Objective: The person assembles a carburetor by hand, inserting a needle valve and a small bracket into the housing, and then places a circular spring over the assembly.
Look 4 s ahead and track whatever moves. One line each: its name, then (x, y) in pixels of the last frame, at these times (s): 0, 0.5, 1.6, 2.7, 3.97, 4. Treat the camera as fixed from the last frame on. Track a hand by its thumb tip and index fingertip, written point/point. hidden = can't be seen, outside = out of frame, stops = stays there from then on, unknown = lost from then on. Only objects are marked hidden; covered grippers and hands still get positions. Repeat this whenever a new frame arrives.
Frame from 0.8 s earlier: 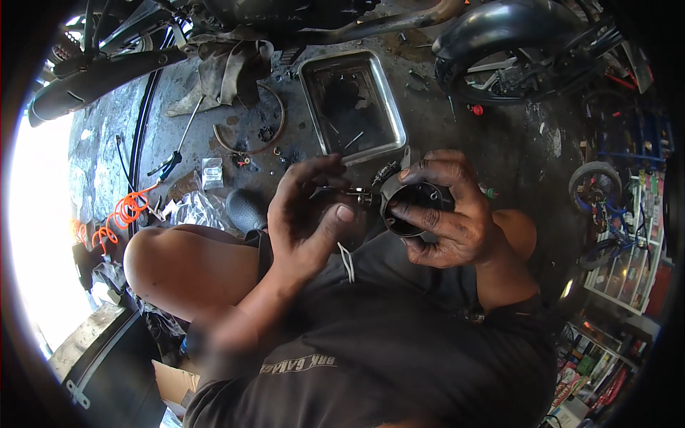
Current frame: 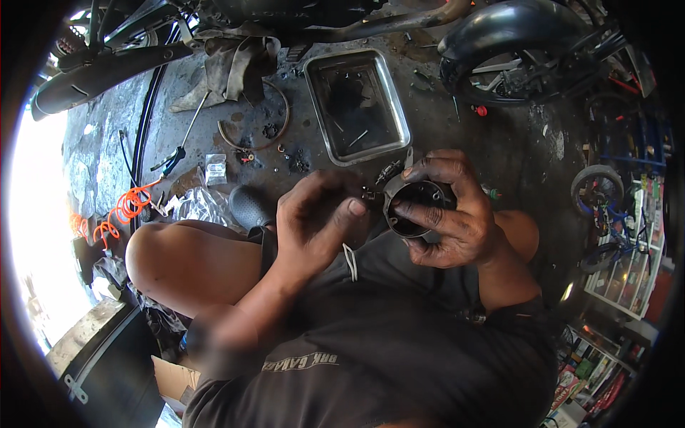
round metal carburetor housing: (415, 205) (430, 202) (427, 179) (409, 204) stops
left hand: (360, 204)/(355, 190) (369, 207)/(364, 167) (367, 190)/(365, 169) (355, 201)/(357, 189) (353, 202)/(351, 194) (352, 202)/(350, 194)
right hand: (413, 235)/(397, 208) (419, 237)/(416, 206) (420, 218)/(411, 187) (410, 235)/(399, 207) (404, 236)/(391, 207) (403, 234)/(390, 207)

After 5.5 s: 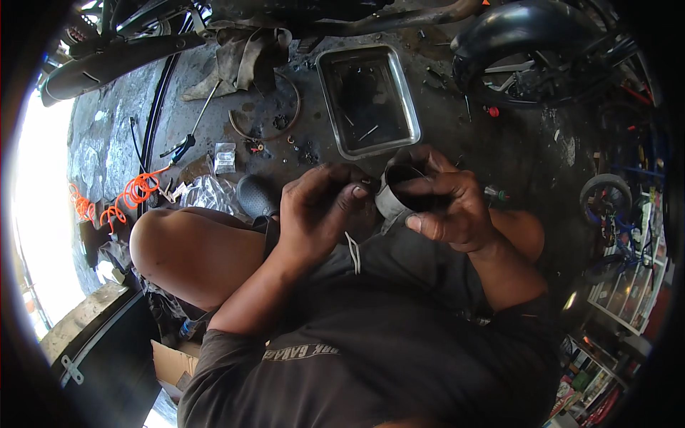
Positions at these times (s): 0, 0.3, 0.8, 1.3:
round metal carburetor housing: (405, 195) (401, 187) (364, 187) (354, 197)
left hand: (361, 192)/(362, 184) (364, 189)/(376, 150) (345, 181)/(371, 163) (354, 180)/(349, 156)
right hand: (414, 228)/(393, 195) (400, 221)/(392, 187) (391, 218)/(392, 174) (419, 208)/(424, 176)

